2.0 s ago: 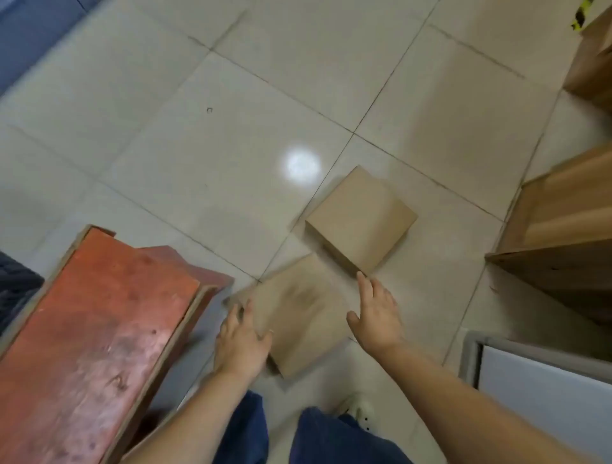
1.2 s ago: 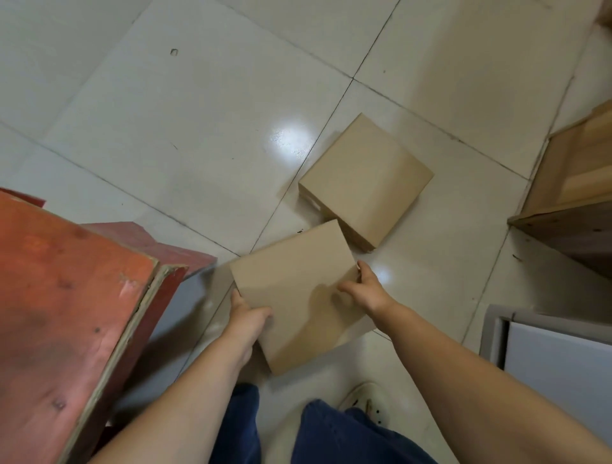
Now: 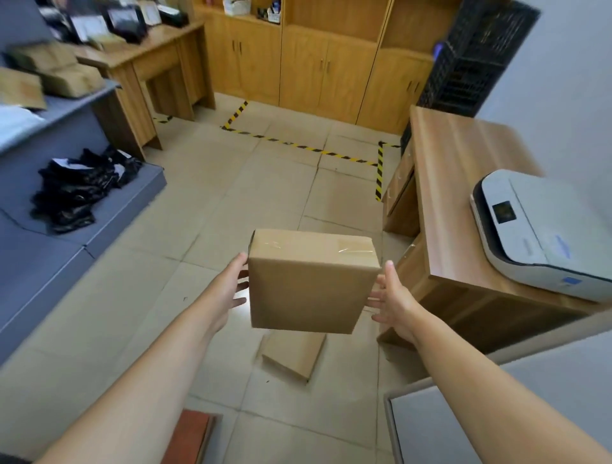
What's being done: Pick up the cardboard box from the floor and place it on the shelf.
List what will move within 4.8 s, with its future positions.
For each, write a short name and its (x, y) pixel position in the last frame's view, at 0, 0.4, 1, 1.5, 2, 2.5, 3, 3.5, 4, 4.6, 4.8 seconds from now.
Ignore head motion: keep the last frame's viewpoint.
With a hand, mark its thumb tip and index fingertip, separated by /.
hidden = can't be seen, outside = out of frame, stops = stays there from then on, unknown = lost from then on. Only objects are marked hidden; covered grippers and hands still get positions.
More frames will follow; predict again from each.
cardboard box labeled 菏泽: (311, 280) (328, 269) (334, 255) (349, 224) (345, 195) (365, 182) (374, 172) (393, 93) (345, 50) (296, 4) (303, 5)
left hand: (244, 253)/(259, 263) (256, 239)/(257, 228) (259, 247)/(254, 226) (252, 254)/(242, 190) (322, 257)/(242, 221) (324, 274)/(272, 221) (311, 230)/(289, 190) (340, 135)/(324, 111) (304, 93)/(291, 60) (268, 40)/(270, 18) (276, 40)/(280, 21)
right hand: (388, 262)/(370, 276) (416, 255)/(391, 282) (407, 273)/(406, 275) (408, 283)/(417, 254) (362, 274)/(399, 260) (377, 255)/(428, 243) (409, 236)/(463, 194) (408, 149)/(440, 118) (358, 101)/(381, 73) (307, 45)/(327, 27) (313, 43)/(327, 25)

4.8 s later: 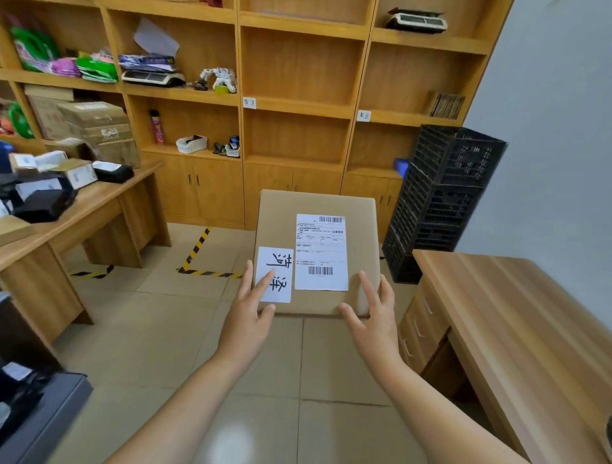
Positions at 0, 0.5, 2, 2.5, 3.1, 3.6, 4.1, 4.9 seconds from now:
cardboard box labeled 菏泽: (317, 254) (334, 189) (294, 129) (272, 117) (254, 102) (258, 89) stops
left hand: (270, 304)/(274, 271) (318, 219)/(312, 192) (282, 141)/(284, 132) (263, 128)/(264, 119) (241, 111)/(243, 103) (248, 99)/(247, 90) (248, 95)/(248, 87) (248, 93)/(250, 83)
right hand: (340, 304)/(359, 270) (352, 213)/(362, 195) (303, 140)/(308, 133) (282, 127)/(285, 120) (259, 114)/(264, 108) (263, 101)/(267, 94) (262, 93)/(267, 90) (262, 87)/(262, 84)

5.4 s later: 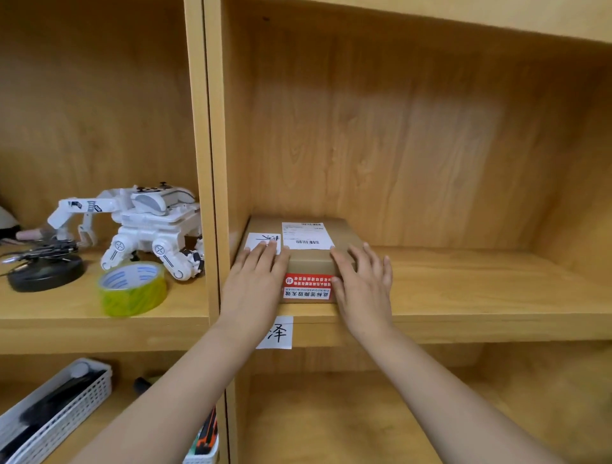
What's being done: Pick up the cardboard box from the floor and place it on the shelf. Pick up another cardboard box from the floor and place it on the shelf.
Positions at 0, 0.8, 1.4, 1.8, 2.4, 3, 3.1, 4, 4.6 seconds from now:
cardboard box labeled 菏泽: (301, 256) (346, 271) hidden hidden hidden hidden hidden hidden hidden
left hand: (277, 288)/(281, 249) (518, 456)/(540, 443) unknown
right hand: (337, 277)/(335, 251) outside unknown

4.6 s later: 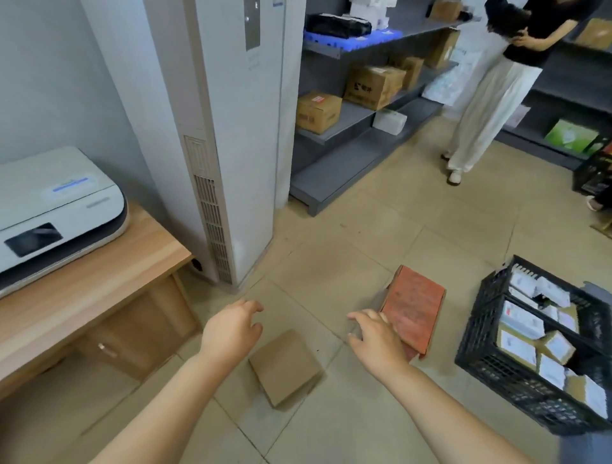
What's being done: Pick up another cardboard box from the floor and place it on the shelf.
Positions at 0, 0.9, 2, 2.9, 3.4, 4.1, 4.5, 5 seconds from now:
cardboard box labeled 枣庄: (285, 367) (285, 367) (285, 367) (280, 339) (253, 298) (179, 289) (164, 286) (148, 271)
left hand: (259, 319)/(261, 301) (252, 320)/(246, 309) (268, 378)/(257, 371) (265, 358)/(256, 350) (244, 323)/(211, 315) (139, 349)/(66, 331) (127, 353)/(45, 341) (76, 332)/outside
right hand: (351, 332)/(347, 312) (323, 300)/(315, 283) (302, 351)/(298, 341) (305, 327)/(298, 316) (286, 287)/(277, 260) (221, 261)/(222, 217) (214, 207)/(206, 218) (221, 208)/(215, 219)

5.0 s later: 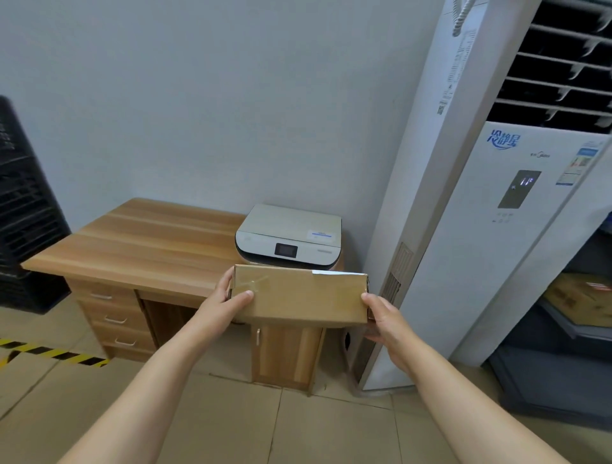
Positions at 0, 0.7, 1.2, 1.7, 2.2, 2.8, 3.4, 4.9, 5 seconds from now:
cardboard box labeled 枣庄: (300, 296) (299, 276) (297, 296) (289, 302) (257, 295) (220, 241) (130, 223) outside outside
left hand: (254, 290)/(239, 264) (262, 308)/(236, 275) (253, 313)/(222, 260) (228, 326)/(218, 295) (196, 321)/(189, 281) (176, 264)/(155, 255) (94, 262)/(62, 261) outside outside
right hand: (363, 292)/(357, 298) (350, 301)/(355, 294) (357, 291)/(369, 270) (352, 270)/(367, 249) (322, 254)/(331, 240) (268, 207)/(278, 204) (172, 232)/(177, 207) outside outside

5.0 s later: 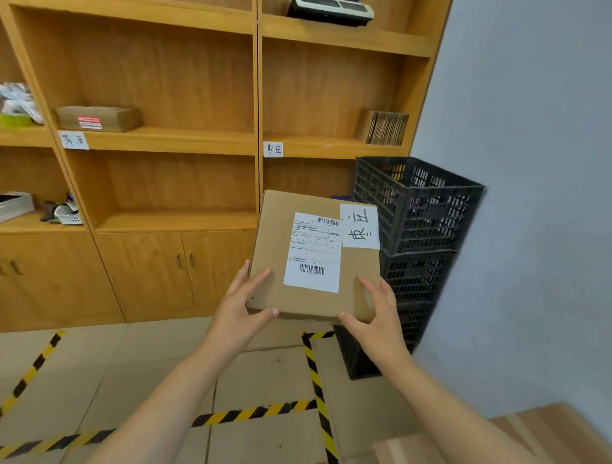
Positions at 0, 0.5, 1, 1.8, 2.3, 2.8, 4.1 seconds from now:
cardboard box labeled 枣庄: (314, 255) (279, 190) (285, 168) (300, 129) (292, 120) stops
left hand: (278, 311)/(271, 267) (256, 227)/(250, 197) (266, 194)/(260, 170) (288, 151)/(283, 134) (280, 140)/(276, 124) (277, 132)/(275, 123) (271, 136)/(272, 119)
right hand: (339, 314)/(357, 274) (296, 228)/(308, 201) (297, 195)/(308, 175) (312, 153)/(318, 136) (303, 139)/(308, 125) (300, 133)/(304, 124) (304, 130)/(308, 117)

